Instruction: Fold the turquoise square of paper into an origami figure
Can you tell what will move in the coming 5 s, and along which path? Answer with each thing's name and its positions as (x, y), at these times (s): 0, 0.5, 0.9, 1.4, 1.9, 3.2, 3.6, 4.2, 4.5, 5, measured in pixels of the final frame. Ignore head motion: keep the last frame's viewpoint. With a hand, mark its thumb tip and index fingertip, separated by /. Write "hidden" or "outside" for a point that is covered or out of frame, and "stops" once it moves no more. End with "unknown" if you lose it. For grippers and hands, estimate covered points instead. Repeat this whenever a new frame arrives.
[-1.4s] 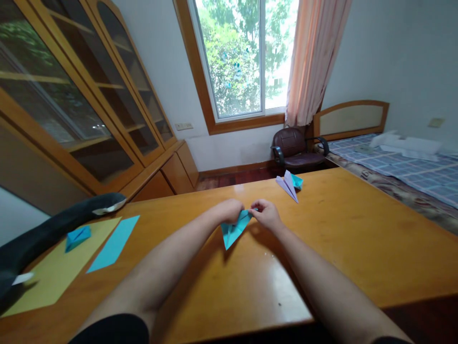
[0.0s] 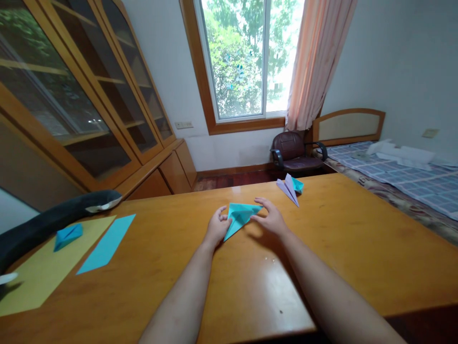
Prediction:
turquoise paper folded into a triangle: (240, 216) (246, 222) (250, 232) (255, 246) (253, 252) (241, 227) (244, 226) stops
left hand: (233, 218)/(227, 207) (236, 226)/(239, 220) (237, 229)/(242, 226) (241, 237)/(246, 235) (244, 239)/(242, 235) unknown
right hand: (253, 216)/(254, 202) (255, 218)/(247, 215) (255, 223)/(246, 207) (258, 231)/(254, 230) (253, 237)/(255, 234) (246, 224)/(241, 221) (246, 227)/(240, 216) stops

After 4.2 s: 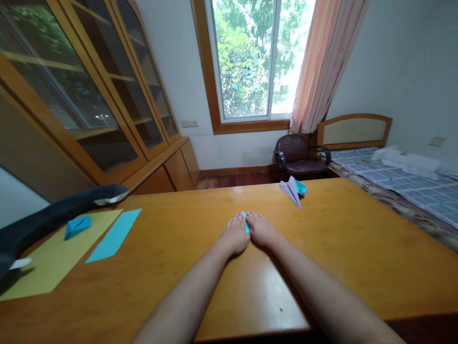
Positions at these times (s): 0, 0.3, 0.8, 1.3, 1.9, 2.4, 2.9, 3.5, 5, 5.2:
turquoise paper folded into a triangle: (246, 226) (247, 224) (247, 226) (243, 226) (247, 225) (250, 224) (252, 226) (253, 229) (251, 220) (253, 218)
left hand: (250, 231)/(246, 217) (249, 224)/(247, 220) (247, 225)/(247, 215) (246, 254)/(233, 231) (250, 238)/(247, 227) (250, 233)/(248, 228) (244, 221)/(245, 224) (245, 228)/(244, 224) (235, 226)/(234, 219) (236, 221)/(236, 220)
right hand: (248, 226)/(242, 216) (249, 224)/(245, 217) (249, 223)/(245, 217) (251, 223)/(246, 216) (252, 225)/(246, 216) (267, 215)/(262, 213) (263, 224)/(256, 208) (252, 223)/(252, 222) (254, 218)/(252, 213) (256, 213)/(254, 212)

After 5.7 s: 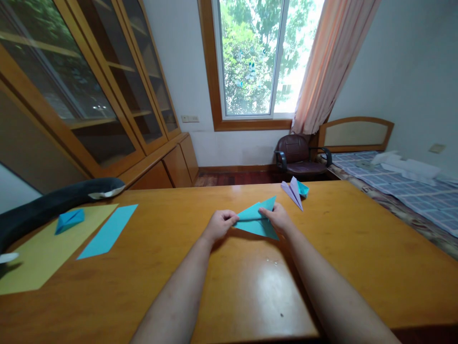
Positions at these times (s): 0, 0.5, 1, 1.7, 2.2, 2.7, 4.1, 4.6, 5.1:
turquoise paper folded into a triangle: (258, 219) (258, 218) (257, 218) (260, 216) (259, 217) (259, 216) (247, 220) stops
left hand: (240, 218)/(238, 224) (242, 218)/(241, 218) (241, 216)/(241, 214) (238, 213)/(237, 215) (236, 212)/(235, 215) (235, 212)/(233, 208) (243, 211)/(239, 209) (244, 211)/(238, 211) (243, 212)/(233, 205)

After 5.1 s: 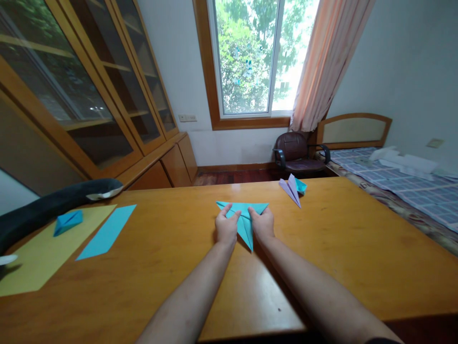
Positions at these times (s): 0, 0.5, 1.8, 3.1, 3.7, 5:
turquoise paper folded into a triangle: (244, 219) (243, 219) (252, 215) (245, 225) (238, 219) (235, 218)
left hand: (241, 210)/(231, 203) (233, 208)/(221, 200) (233, 218)/(231, 205) (239, 234)/(240, 221) (234, 223)/(233, 217) (233, 212)/(228, 203)
right hand: (249, 208)/(252, 207) (250, 207)/(252, 206) (259, 204)/(257, 205) (263, 225)/(259, 217) (257, 220)/(257, 215) (253, 210)/(256, 210)

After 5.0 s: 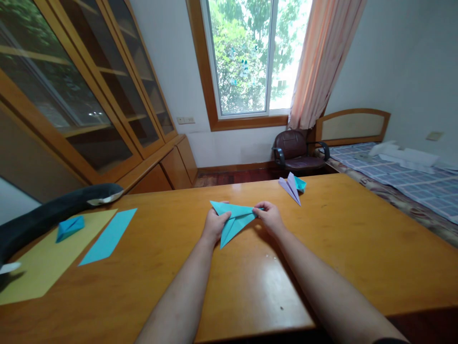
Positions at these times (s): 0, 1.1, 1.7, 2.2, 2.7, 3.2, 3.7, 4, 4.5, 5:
turquoise paper folded into a triangle: (235, 218) (234, 219) (233, 219) (242, 217) (242, 218) (243, 220) (240, 218) (238, 215) (244, 216) (267, 199)
right hand: (252, 209)/(255, 210) (252, 208)/(255, 209) (257, 201)/(257, 201) (244, 210)/(248, 206) (243, 211)/(249, 206) (252, 206)/(260, 202) (265, 198)/(268, 199) (249, 209)/(252, 206) (247, 211)/(247, 206) (268, 197)/(268, 198)

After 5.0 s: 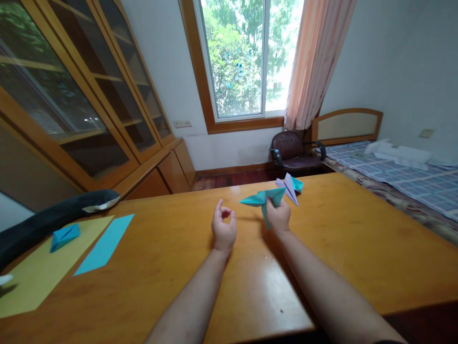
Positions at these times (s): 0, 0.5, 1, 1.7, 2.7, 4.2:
turquoise paper folded into a triangle: (265, 201) (245, 213) (226, 197) (245, 219) (252, 207) (255, 206)
left hand: (234, 211)/(222, 201) (250, 224)/(246, 209) (221, 210)/(216, 204) (226, 227)/(229, 217) (234, 219)/(233, 220) (234, 213)/(234, 218)
right hand: (266, 198)/(266, 200) (248, 215)/(244, 208) (258, 207)/(263, 193) (251, 224)/(246, 214) (256, 210)/(256, 213) (255, 211)/(254, 210)

